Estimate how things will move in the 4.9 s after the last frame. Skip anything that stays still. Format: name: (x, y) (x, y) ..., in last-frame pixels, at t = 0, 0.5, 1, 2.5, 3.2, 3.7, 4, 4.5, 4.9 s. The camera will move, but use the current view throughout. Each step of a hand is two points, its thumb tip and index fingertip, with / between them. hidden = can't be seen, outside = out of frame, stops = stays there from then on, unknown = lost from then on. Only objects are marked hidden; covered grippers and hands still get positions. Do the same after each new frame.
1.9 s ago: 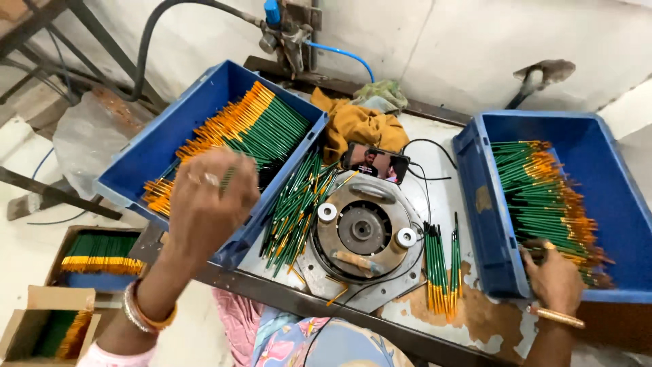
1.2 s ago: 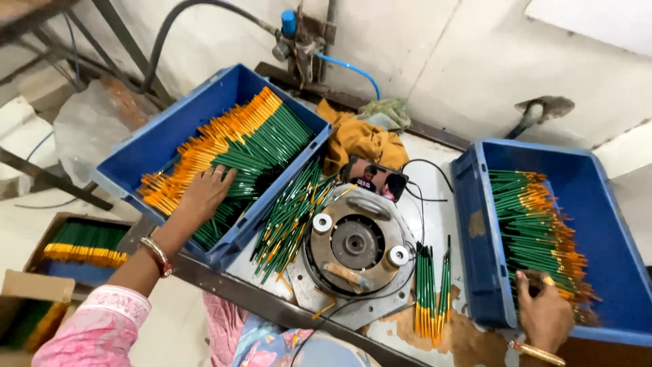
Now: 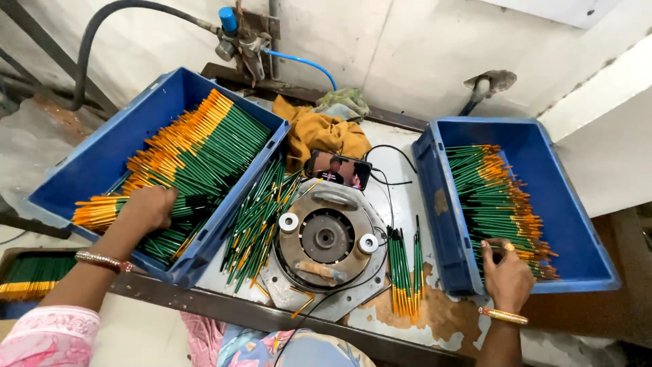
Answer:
large bundle of green paintbrushes: (138, 210) (149, 196) (174, 195) (307, 274) (331, 321) (306, 320) (274, 325) stops
small bunch of green paintbrushes: hidden hidden hidden hidden hidden (336, 300) (380, 252) (343, 253) (342, 245)
left hand: (161, 218)/(163, 203) (174, 204)/(178, 179) (193, 202)/(183, 185) (315, 263)/(311, 246) (346, 329)/(342, 296) (322, 324)/(319, 299) (288, 301)/(285, 296) (286, 306)/(280, 300) (284, 305)/(279, 302)
right hand: (483, 244)/(492, 246) (485, 241)/(498, 243) (482, 243)/(490, 245) (476, 237)/(485, 238) (313, 284)/(311, 274) (338, 289)/(347, 286) (405, 244)/(400, 247) (345, 250)/(345, 247) (339, 245)/(343, 245)

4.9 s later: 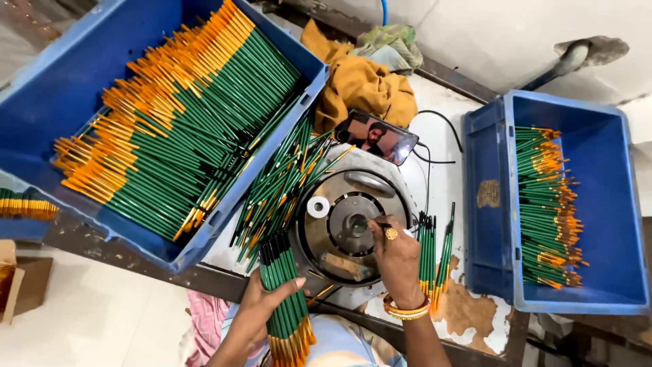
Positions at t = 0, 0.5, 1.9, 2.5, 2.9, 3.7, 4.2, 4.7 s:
large bundle of green paintbrushes: (284, 301) (291, 300) (285, 310) (280, 304) (305, 291) (301, 301) (295, 302) (305, 293)
small bunch of green paintbrushes: (375, 224) (370, 218) (379, 211) (370, 220) (338, 278) (369, 222) (371, 223) (351, 278)
left hand: (299, 281)/(290, 273) (304, 283)/(294, 270) (291, 308)/(300, 289) (293, 288)/(282, 269) (324, 298)/(316, 270) (316, 285)/(308, 270) (306, 279)/(298, 268) (323, 298)/(314, 270)
right hand: (371, 224)/(375, 224) (367, 218)/(371, 217) (370, 225)/(374, 221) (367, 219)/(374, 217) (359, 272)/(359, 252) (377, 233)/(377, 222) (370, 228)/(374, 217) (351, 277)/(351, 261)

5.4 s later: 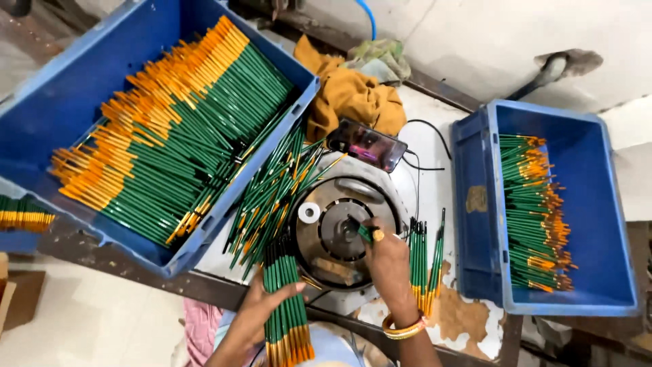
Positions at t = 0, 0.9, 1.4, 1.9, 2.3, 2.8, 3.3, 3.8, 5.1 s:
large bundle of green paintbrushes: (285, 303) (284, 304) (281, 300) (288, 298) (275, 285) (279, 299) (281, 302) (279, 295) (283, 293)
small bunch of green paintbrushes: (363, 230) (447, 248) (365, 228) (385, 249) (444, 227) (366, 226) (376, 227) (444, 245) (393, 252)
left hand: (299, 283)/(287, 267) (297, 271)/(288, 259) (294, 275)/(286, 265) (303, 284)/(280, 259) (298, 277)/(285, 265) (288, 277)/(279, 266) (299, 287)/(286, 265) (293, 266)/(288, 258) (308, 286)/(301, 262)
right hand: (363, 232)/(365, 222) (418, 236)/(414, 236) (364, 232)/(366, 216) (363, 242)/(364, 227) (413, 240)/(411, 239) (364, 234)/(368, 220) (364, 237)/(369, 221) (417, 231)/(417, 230) (362, 252)/(369, 250)

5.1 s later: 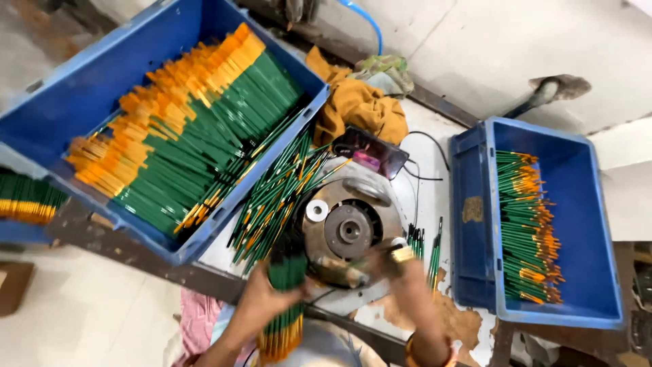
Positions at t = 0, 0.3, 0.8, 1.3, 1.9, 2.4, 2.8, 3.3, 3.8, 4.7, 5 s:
large bundle of green paintbrushes: (283, 296) (286, 297) (288, 301) (297, 293) (291, 299) (293, 302) (295, 289) (290, 299) stops
small bunch of green paintbrushes: (391, 262) (415, 249) (377, 233) (339, 278) (370, 231) (365, 233) (372, 273) (373, 233) (366, 233) (369, 232) (364, 234)
left hand: (308, 290)/(302, 267) (297, 274)/(294, 266) (299, 276)/(290, 262) (319, 299)/(313, 270) (308, 284)/(303, 277) (310, 290)/(307, 280) (319, 292)/(315, 268) (306, 288)/(300, 277) (307, 292)/(302, 287) (305, 283)/(294, 270) (303, 283)/(293, 273)
right hand: (362, 260)/(368, 258) (395, 241)/(398, 234) (366, 238)/(374, 222) (345, 273)/(347, 263) (370, 240)/(371, 224) (365, 240)/(371, 226) (363, 271)/(360, 263) (372, 240)/(374, 227) (367, 240)/(373, 226) (369, 239)/(375, 222) (363, 238)/(372, 224)

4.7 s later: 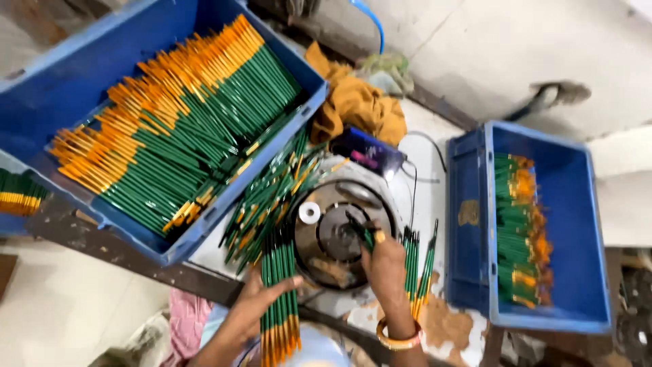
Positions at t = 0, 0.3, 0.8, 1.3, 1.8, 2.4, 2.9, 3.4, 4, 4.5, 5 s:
large bundle of green paintbrushes: (279, 296) (279, 300) (292, 296) (272, 298) (278, 308) (275, 311) (282, 308) (265, 307) (266, 309) (290, 318) (290, 317)
small bunch of green paintbrushes: (363, 232) (358, 235) (344, 286) (361, 236) (360, 239) (385, 285) (352, 284) (353, 247) (357, 240) (382, 285) (380, 286)
left hand: (296, 283)/(286, 269) (294, 283)/(285, 272) (309, 305)/(304, 274) (289, 291)/(282, 277) (289, 288)/(284, 274) (302, 306)/(298, 285) (302, 308)/(297, 277) (280, 291)/(274, 278) (279, 291)/(270, 277) (308, 311)/(307, 292) (311, 314)/(309, 288)
right hand: (362, 239)/(368, 222) (356, 238)/(366, 224) (337, 276)/(340, 268) (368, 246)/(376, 226) (357, 244)/(365, 231) (351, 287)/(356, 283) (341, 294)/(339, 282) (354, 252)/(366, 235) (353, 242)/(363, 231) (352, 273)/(357, 279) (355, 264)/(359, 269)

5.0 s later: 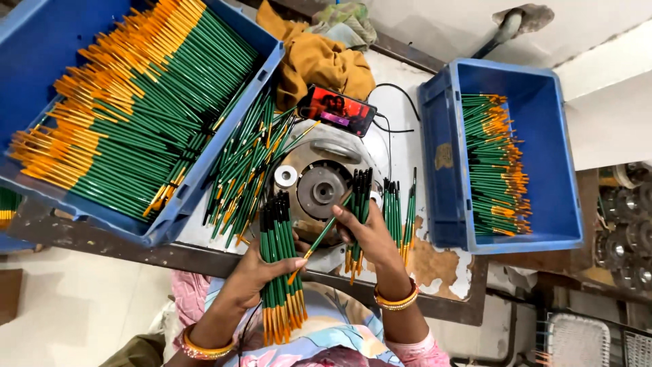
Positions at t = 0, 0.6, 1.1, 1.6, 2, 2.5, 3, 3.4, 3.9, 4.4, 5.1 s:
large bundle of green paintbrushes: (280, 267) (264, 261) (273, 272) (291, 266) (273, 265) (270, 260) (269, 253) (271, 260) (285, 256) (270, 262) (274, 257)
small bunch of green paintbrushes: (358, 222) (334, 273) (500, 211) (493, 218) hidden hidden hidden hidden hidden hidden hidden
green paintbrush with orange tip: hidden hidden hidden hidden (377, 202) (344, 189) (373, 192) (416, 210) hidden hidden hidden
green paintbrush with orange tip: hidden hidden hidden hidden hidden hidden hidden hidden (311, 248) (340, 197) (344, 184)
left hand: (299, 261)/(296, 239) (285, 247)/(278, 238) (281, 254)/(279, 244) (311, 277)/(304, 256) (284, 253)/(281, 240) (283, 245)/(277, 237) (283, 246)/(276, 235) (281, 249)/(272, 236) (305, 268)/(298, 247) (286, 255)/(282, 242) (286, 252)/(281, 241)
right hand: (335, 209)/(341, 214) (322, 262)/(324, 259) (495, 202)/(503, 185) (329, 258)/(335, 249) (388, 202)/(384, 201) (340, 189)/(345, 190) (367, 189)/(366, 188) (410, 211)/(418, 204) (316, 251)/(317, 244) (355, 198)/(352, 195) (342, 189)/(338, 187)

